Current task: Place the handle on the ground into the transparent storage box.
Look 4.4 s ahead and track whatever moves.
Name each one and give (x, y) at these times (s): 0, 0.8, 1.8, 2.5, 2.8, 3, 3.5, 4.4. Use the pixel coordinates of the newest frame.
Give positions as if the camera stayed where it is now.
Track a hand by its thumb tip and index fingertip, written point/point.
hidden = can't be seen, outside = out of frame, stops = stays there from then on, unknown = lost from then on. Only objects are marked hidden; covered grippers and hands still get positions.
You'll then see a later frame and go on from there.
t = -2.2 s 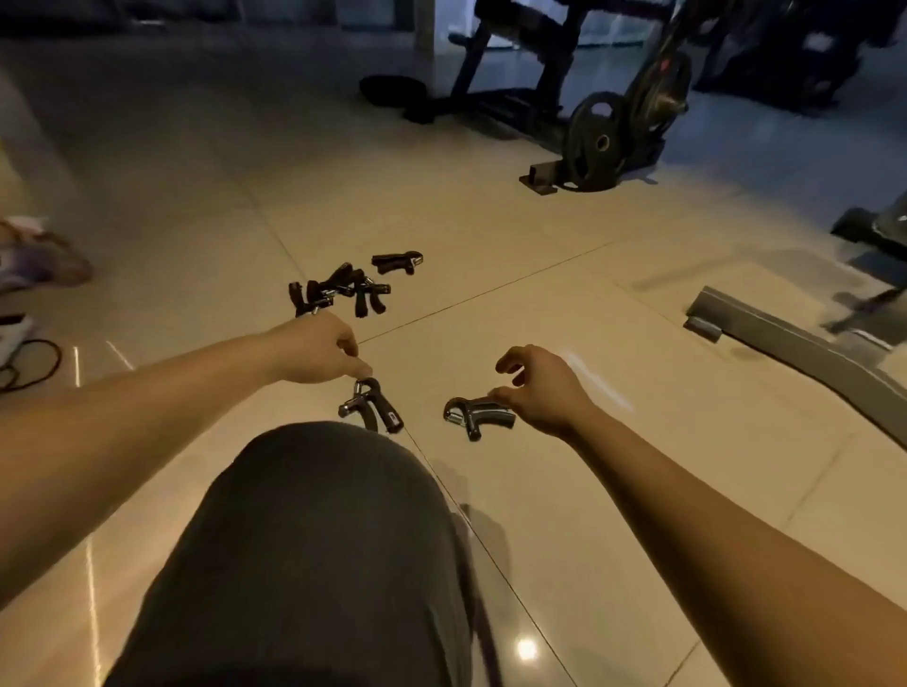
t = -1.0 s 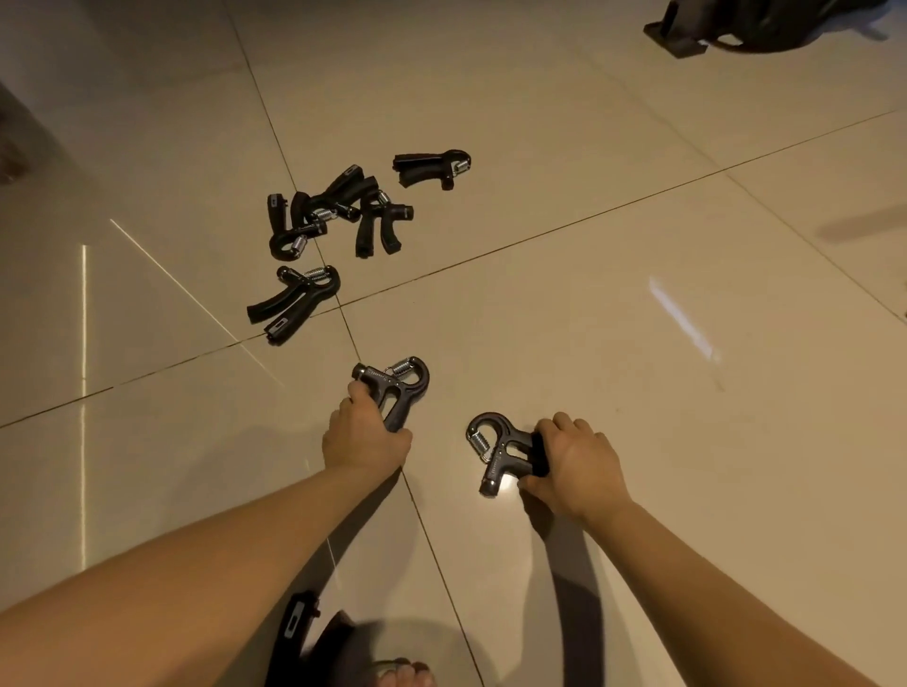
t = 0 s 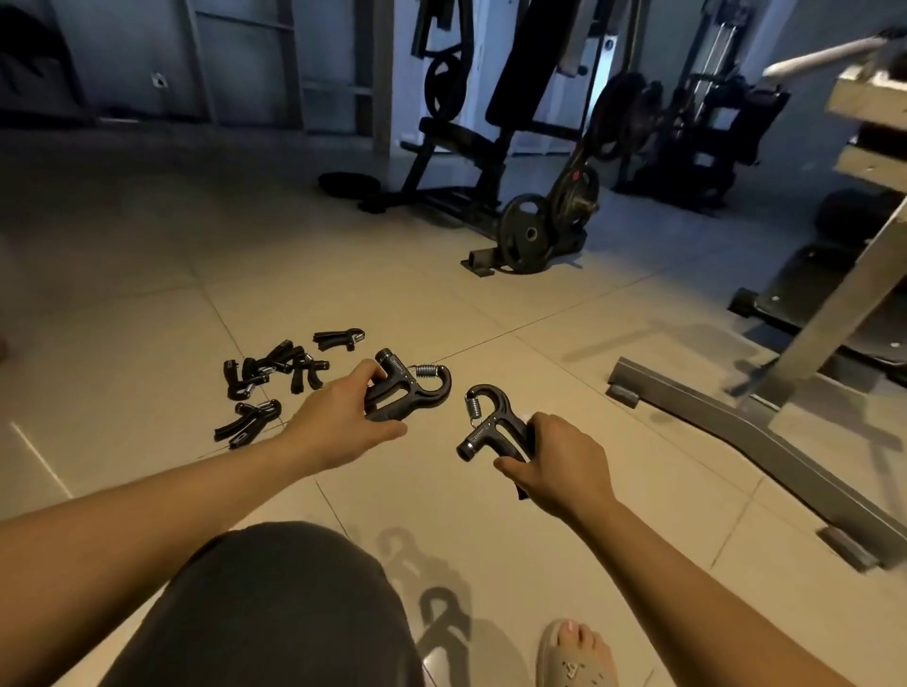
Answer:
gray and black hand gripper: (499, 426) hidden hidden outside outside outside hidden hidden
gray and black hand gripper: (405, 388) outside hidden outside outside outside outside outside
left hand: (409, 424)/(391, 386) outside outside outside outside outside outside outside
right hand: (499, 452)/(529, 445) outside unknown

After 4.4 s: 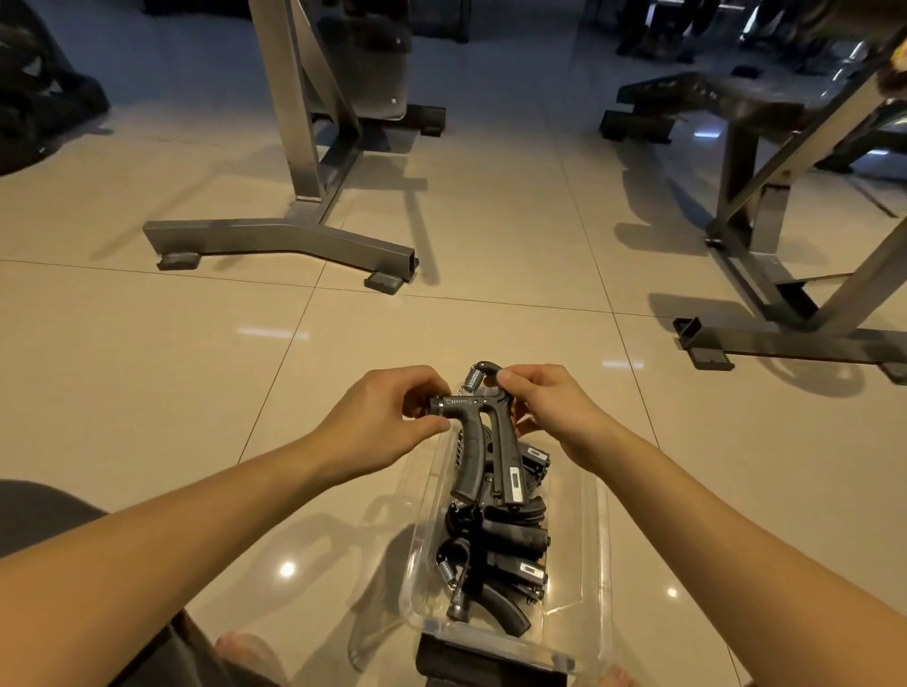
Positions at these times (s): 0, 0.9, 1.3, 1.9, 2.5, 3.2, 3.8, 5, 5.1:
gray and black hand gripper: (485, 428) (469, 388) (468, 372) (490, 405) (493, 501) (486, 502) (476, 537) hidden hidden
left hand: (451, 421)/(452, 400) (433, 383)/(440, 330) (430, 357)/(436, 343) (463, 383)/(463, 378) (426, 536)/(451, 429) (426, 536)/(451, 429) (356, 526)/(349, 416) unknown
right hand: (501, 374)/(487, 392) (482, 410)/(485, 372) (510, 367)/(494, 361) (502, 439)/(510, 389) (504, 528)/(509, 486) (499, 529)/(503, 490) (387, 464)/(404, 420) outside outside

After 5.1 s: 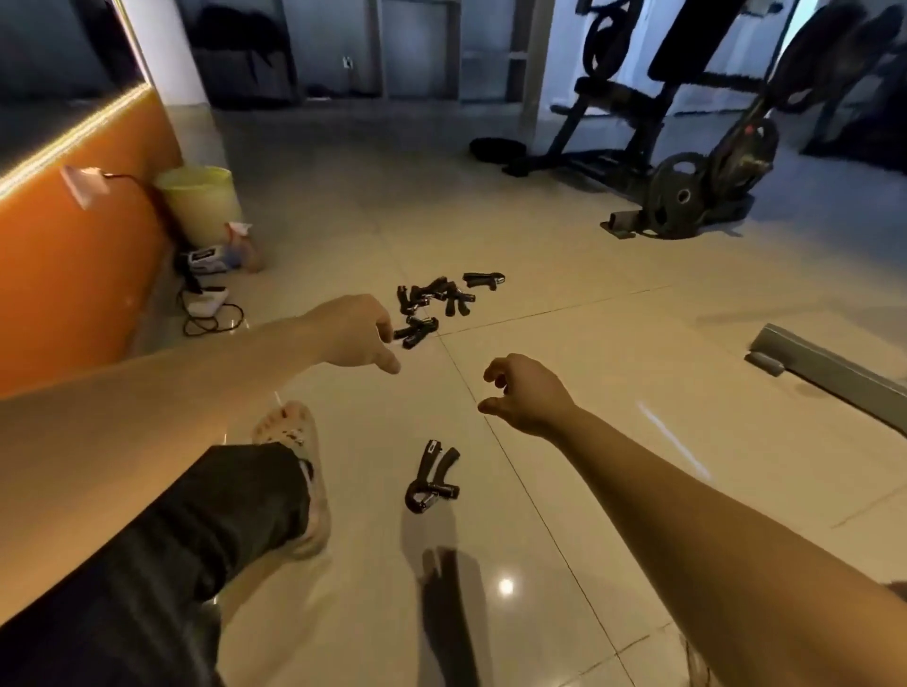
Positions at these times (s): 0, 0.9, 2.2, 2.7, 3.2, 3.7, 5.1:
gray and black hand gripper: (432, 479) (431, 494) (438, 391) (466, 336) (517, 311) (741, 438) hidden
gray and black hand gripper: (417, 331) (417, 331) (414, 320) (426, 284) (469, 258) (671, 320) outside
left hand: (401, 370)/(389, 345) (405, 382)/(391, 375) (411, 339)/(400, 325) (429, 306)/(413, 282) (477, 293)/(454, 258) (683, 381)/(642, 313) outside
right hand: (475, 404)/(486, 378) (447, 469)/(422, 450) (446, 393)/(462, 386) (475, 353)/(500, 350) (527, 333)/(554, 321) (733, 459)/(782, 431) outside

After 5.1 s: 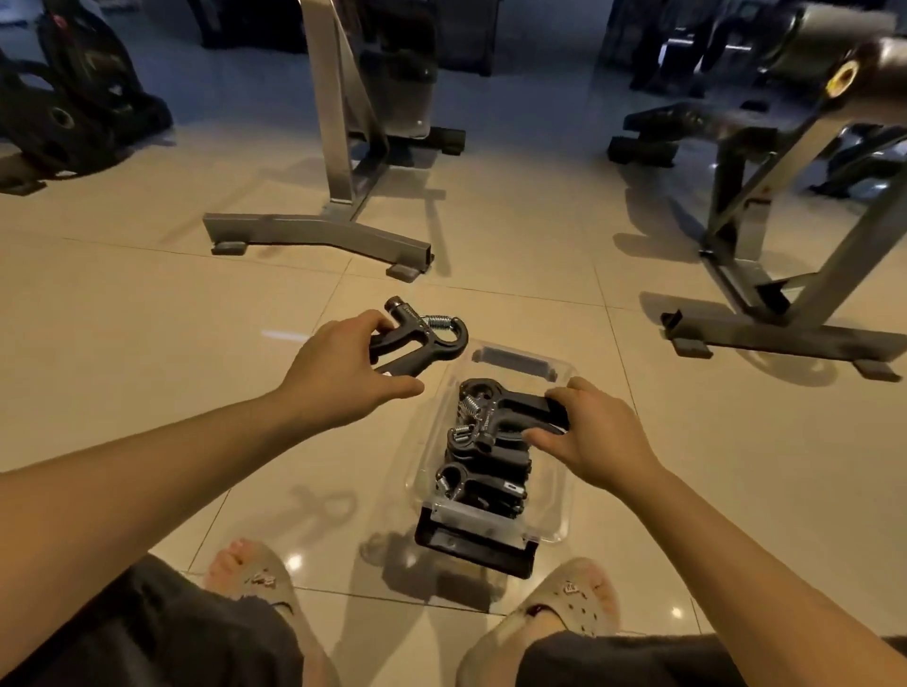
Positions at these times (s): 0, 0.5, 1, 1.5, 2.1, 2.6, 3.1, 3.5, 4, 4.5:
gray and black hand gripper: (503, 408) (475, 461) (462, 455) (463, 451) (455, 409) (455, 409) (455, 409) hidden hidden hidden
gray and black hand gripper: (419, 340) (436, 366) (444, 386) (444, 385) (460, 363) (473, 405) (457, 389) (468, 458) (465, 476) (462, 474)
left hand: (426, 382)/(398, 332) (439, 399)/(418, 361) (439, 413)/(427, 378) (440, 413)/(428, 378) (461, 383)/(441, 352) (456, 367)/(463, 353) (428, 362)/(430, 365) (425, 473)/(438, 403) stops
right hand: (518, 429)/(538, 409) (489, 479)/(510, 461) (473, 492)/(496, 467) (473, 470)/(495, 460) (488, 353)/(479, 366) (462, 356)/(455, 378) (455, 405)/(464, 363) (478, 461)/(484, 435) (464, 484)/(477, 449) (466, 474)/(482, 442)

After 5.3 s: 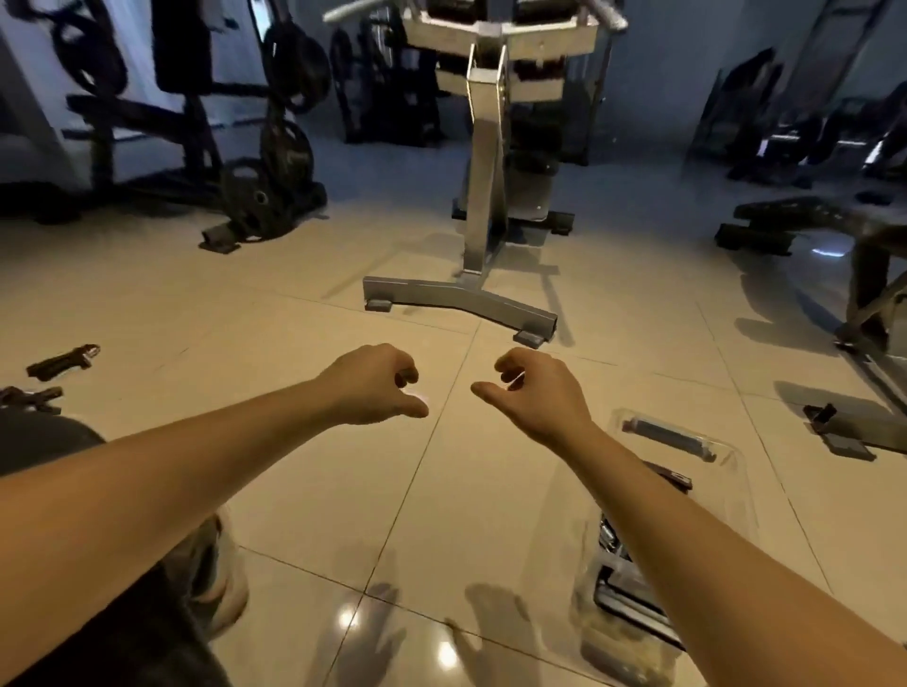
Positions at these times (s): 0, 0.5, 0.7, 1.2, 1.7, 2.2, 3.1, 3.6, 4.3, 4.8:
gray and black hand gripper: hidden (34, 405) (34, 405) (34, 405) (34, 405) (32, 399) (45, 414) (29, 385) outside (38, 207)
left hand: (430, 408)/(417, 376) (125, 370)/(117, 356) (11, 344)/outside outside outside outside outside outside outside outside
right hand: (470, 381)/(492, 366) (186, 336)/(206, 318) (91, 325)/(116, 308) outside outside (5, 412)/(50, 399) (54, 423)/(69, 410) (30, 401)/(52, 383) outside/(0, 217) (82, 251)/(107, 220)

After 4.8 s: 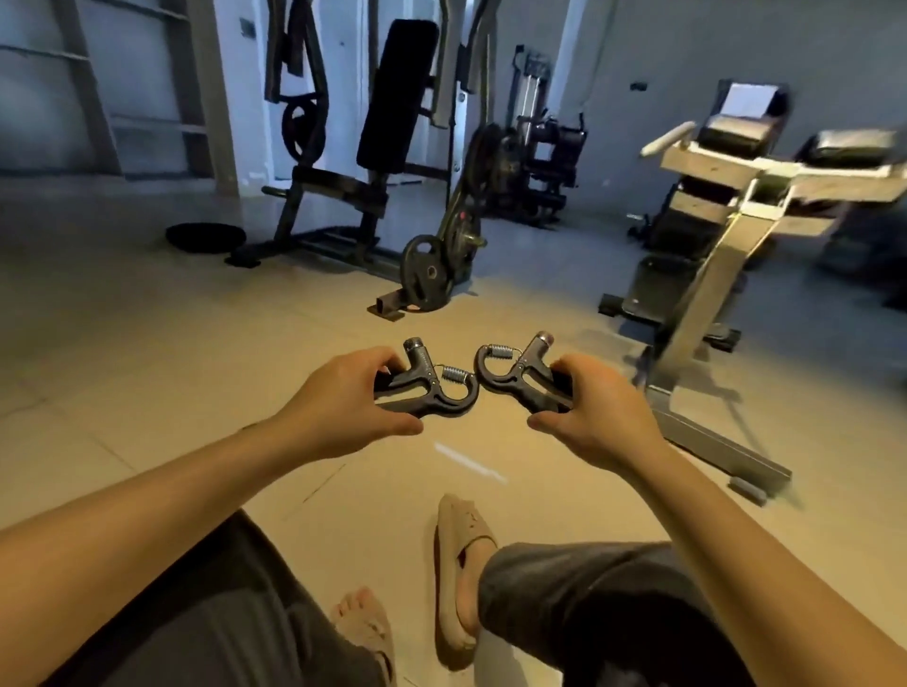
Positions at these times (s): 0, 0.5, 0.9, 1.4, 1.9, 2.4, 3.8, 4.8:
gray and black hand gripper: (520, 374) outside outside outside outside outside outside outside
gray and black hand gripper: (428, 384) (848, 596) outside outside outside outside outside outside
left hand: (427, 424)/(413, 380) (828, 656)/(807, 562) outside outside outside outside outside outside
right hand: (522, 417)/(545, 381) outside outside outside outside outside outside outside

